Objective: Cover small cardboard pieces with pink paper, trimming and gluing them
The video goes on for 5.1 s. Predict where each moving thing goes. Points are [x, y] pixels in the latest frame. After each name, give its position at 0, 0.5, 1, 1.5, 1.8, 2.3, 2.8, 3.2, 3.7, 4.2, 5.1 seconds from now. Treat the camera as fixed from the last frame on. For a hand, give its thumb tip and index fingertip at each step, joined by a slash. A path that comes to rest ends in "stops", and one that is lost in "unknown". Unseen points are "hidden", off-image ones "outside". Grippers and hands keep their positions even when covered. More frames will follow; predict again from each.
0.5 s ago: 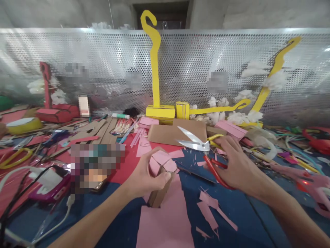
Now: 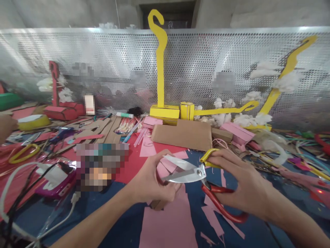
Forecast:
cardboard prism with pink end: [165, 180] [165, 181] [165, 182] [166, 182] [165, 182] [165, 182] [166, 181] [166, 181] [146, 198] [143, 202] [137, 211]
scissors with red and yellow handles: [202, 174] [199, 177] [201, 177] [200, 179] [200, 178] [201, 178] [209, 156] [209, 154] [201, 171] [191, 191] [193, 196]
left hand: [177, 189]/[177, 169] [178, 193]/[176, 174] [179, 196]/[177, 174] [180, 194]/[180, 174] [180, 190]/[178, 174] [178, 193]/[179, 172] [177, 187]/[176, 172] [175, 172]/[171, 164] [137, 157]/[162, 181] unknown
right hand: [216, 183]/[205, 164] [215, 183]/[203, 167] [216, 183]/[203, 167] [216, 185]/[203, 170] [216, 185]/[203, 171] [214, 181]/[213, 180] [206, 168]/[213, 158] [206, 166]/[213, 156] [204, 180]/[204, 168] [200, 199]/[196, 184] [209, 200]/[194, 186]

